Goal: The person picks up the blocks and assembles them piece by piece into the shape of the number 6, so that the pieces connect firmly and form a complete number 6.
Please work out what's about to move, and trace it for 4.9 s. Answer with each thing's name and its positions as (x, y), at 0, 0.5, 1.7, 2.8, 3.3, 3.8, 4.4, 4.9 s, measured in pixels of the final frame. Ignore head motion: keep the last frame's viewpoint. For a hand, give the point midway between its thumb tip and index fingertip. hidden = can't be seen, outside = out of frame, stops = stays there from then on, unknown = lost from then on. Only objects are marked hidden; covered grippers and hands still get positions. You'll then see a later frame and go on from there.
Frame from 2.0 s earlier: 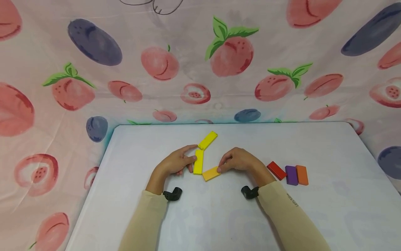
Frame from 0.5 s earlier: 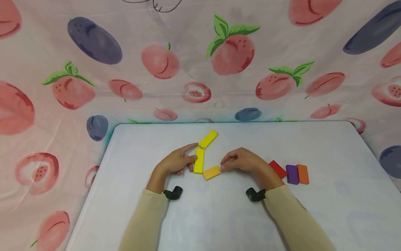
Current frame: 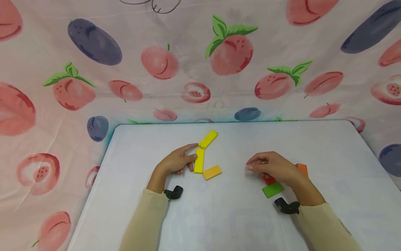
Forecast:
red rectangular block: (269, 179) (269, 179) (267, 175) (263, 177) (260, 177) (259, 178) (257, 179) (254, 180)
right hand: (248, 166) (268, 167) (271, 170) (267, 174) (265, 176) (263, 176) (260, 181) (259, 182)

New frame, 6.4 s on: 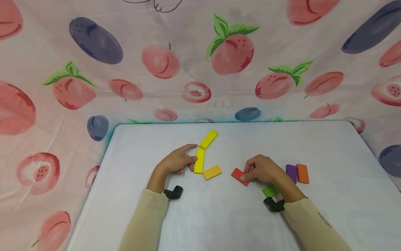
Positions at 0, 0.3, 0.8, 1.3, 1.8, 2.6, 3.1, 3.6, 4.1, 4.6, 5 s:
red rectangular block: (241, 176) (240, 176) (235, 174) (236, 174) (234, 173) stops
right hand: (244, 177) (244, 177) (238, 173) (235, 172) (233, 173) stops

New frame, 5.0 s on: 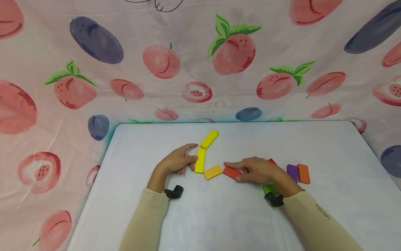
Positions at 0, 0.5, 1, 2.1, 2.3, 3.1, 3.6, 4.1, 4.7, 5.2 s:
right hand: (231, 172) (231, 171) (231, 172) (231, 172) (231, 172) (231, 170) (233, 163) (252, 159) (272, 161) (290, 159)

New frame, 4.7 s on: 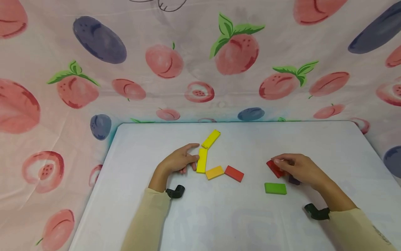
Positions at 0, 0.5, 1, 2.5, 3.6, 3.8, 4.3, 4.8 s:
orange rectangular block: (307, 174) (307, 174) (306, 175) (308, 171) (294, 166) (288, 169) (272, 174) (262, 178)
right hand: (274, 161) (292, 159) (301, 166) (303, 170) (292, 161) (287, 162) (271, 167) (262, 170)

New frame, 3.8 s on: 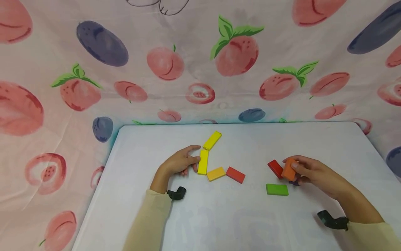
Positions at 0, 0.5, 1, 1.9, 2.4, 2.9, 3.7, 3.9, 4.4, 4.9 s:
orange rectangular block: (289, 169) (273, 174) (264, 178) (255, 185) (252, 189) (250, 192) stops
right hand: (288, 163) (273, 167) (263, 171) (254, 179) (251, 183) (249, 185) stops

